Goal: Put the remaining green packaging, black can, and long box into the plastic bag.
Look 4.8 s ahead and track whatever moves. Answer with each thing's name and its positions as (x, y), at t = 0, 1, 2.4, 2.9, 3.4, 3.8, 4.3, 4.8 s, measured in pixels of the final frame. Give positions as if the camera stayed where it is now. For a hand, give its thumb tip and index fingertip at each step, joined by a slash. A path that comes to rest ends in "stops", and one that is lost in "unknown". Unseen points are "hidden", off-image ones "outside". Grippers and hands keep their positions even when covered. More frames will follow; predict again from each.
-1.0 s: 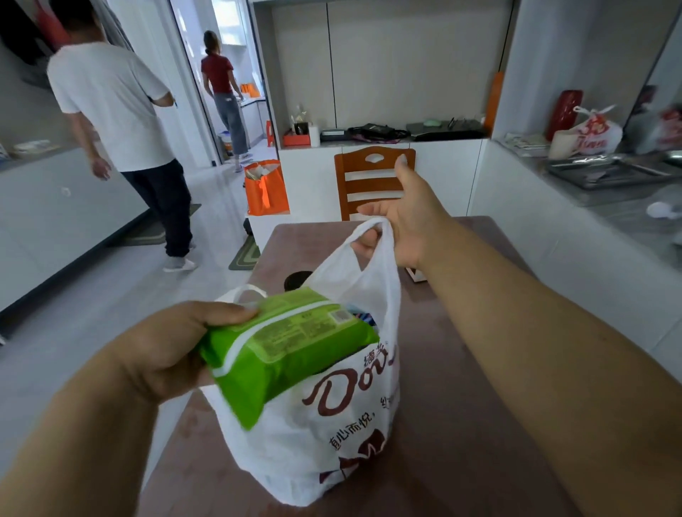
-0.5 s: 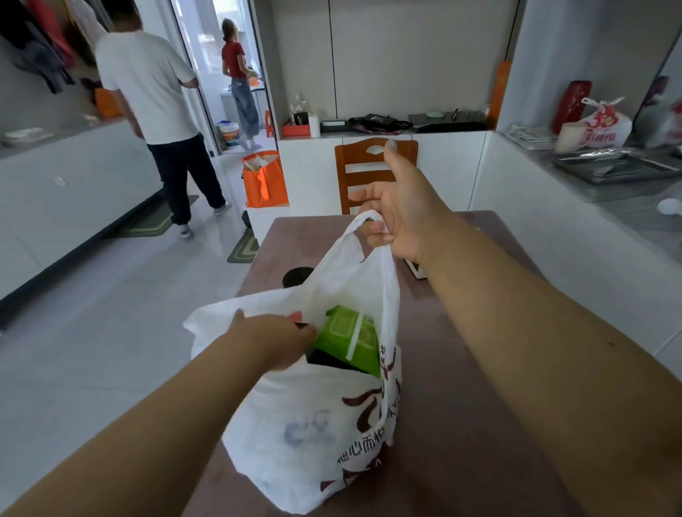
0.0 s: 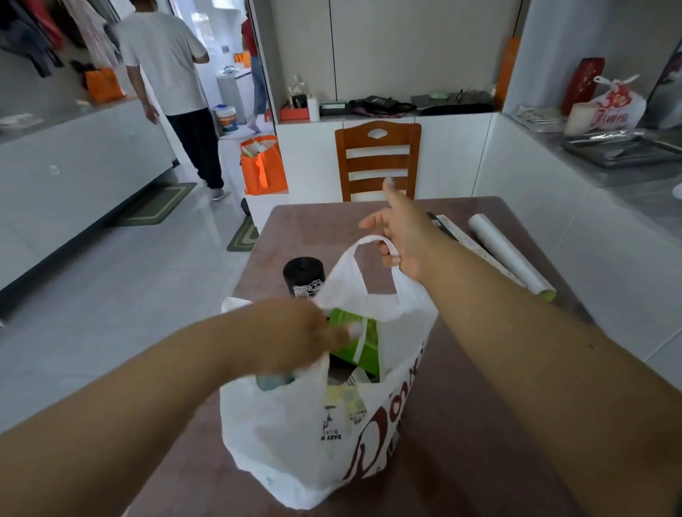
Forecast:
white Dove plastic bag: (325, 394) (324, 369) (413, 329) (415, 308) (415, 308) (415, 308) (422, 318) (426, 273)
black cylindrical roll with panda label: (305, 278) (305, 278) (305, 278) (305, 278) (308, 278) (282, 158) (409, 297) (414, 303)
left hand: (364, 327)/(314, 364) (329, 170)/(328, 229) (395, 242)/(374, 273) unknown
right hand: (383, 181)/(358, 229) (415, 138)/(384, 182) (443, 221)/(454, 253) (394, 158)/(406, 191) (384, 177)/(391, 204) (406, 207)/(427, 247) (469, 197)/(482, 246) (427, 185)/(439, 192)

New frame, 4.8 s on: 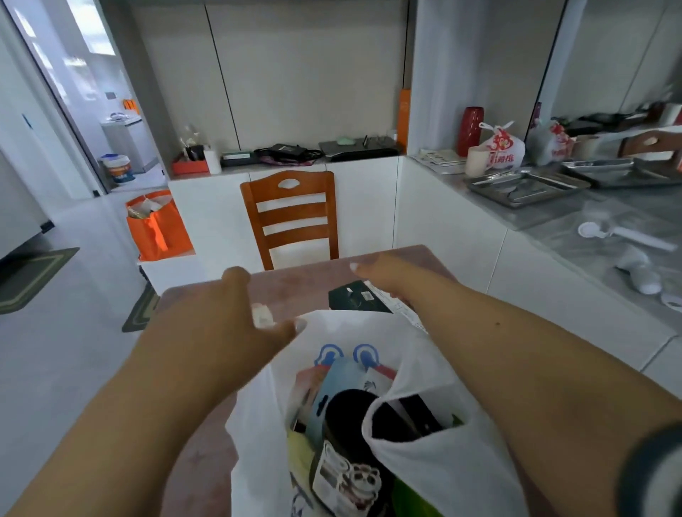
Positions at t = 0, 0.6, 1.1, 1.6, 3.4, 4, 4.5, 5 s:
white Dove plastic bag: (373, 426) (323, 404) (369, 490) (344, 509) (346, 426) (338, 506) outside outside
dark green and white tissue pack: (357, 298) (353, 309) (346, 337) (288, 393) stops
long white box with white roll: (400, 306) (400, 306) (400, 306) (400, 306) (431, 315) (295, 238) (366, 381) (396, 478)
left hand: (310, 327)/(258, 282) (285, 306)/(284, 295) (153, 251)/(223, 278) (38, 212)/(166, 247) (196, 253)/(243, 279) (139, 243)/(211, 274) (17, 260)/(145, 285) (39, 269)/(150, 298)
right hand: (351, 265)/(367, 267) (346, 332)/(370, 289) (374, 322)/(329, 291) (369, 361)/(370, 367) (420, 335)/(446, 305) (258, 312)/(275, 234) (429, 483)/(377, 331) (404, 406)/(431, 381)

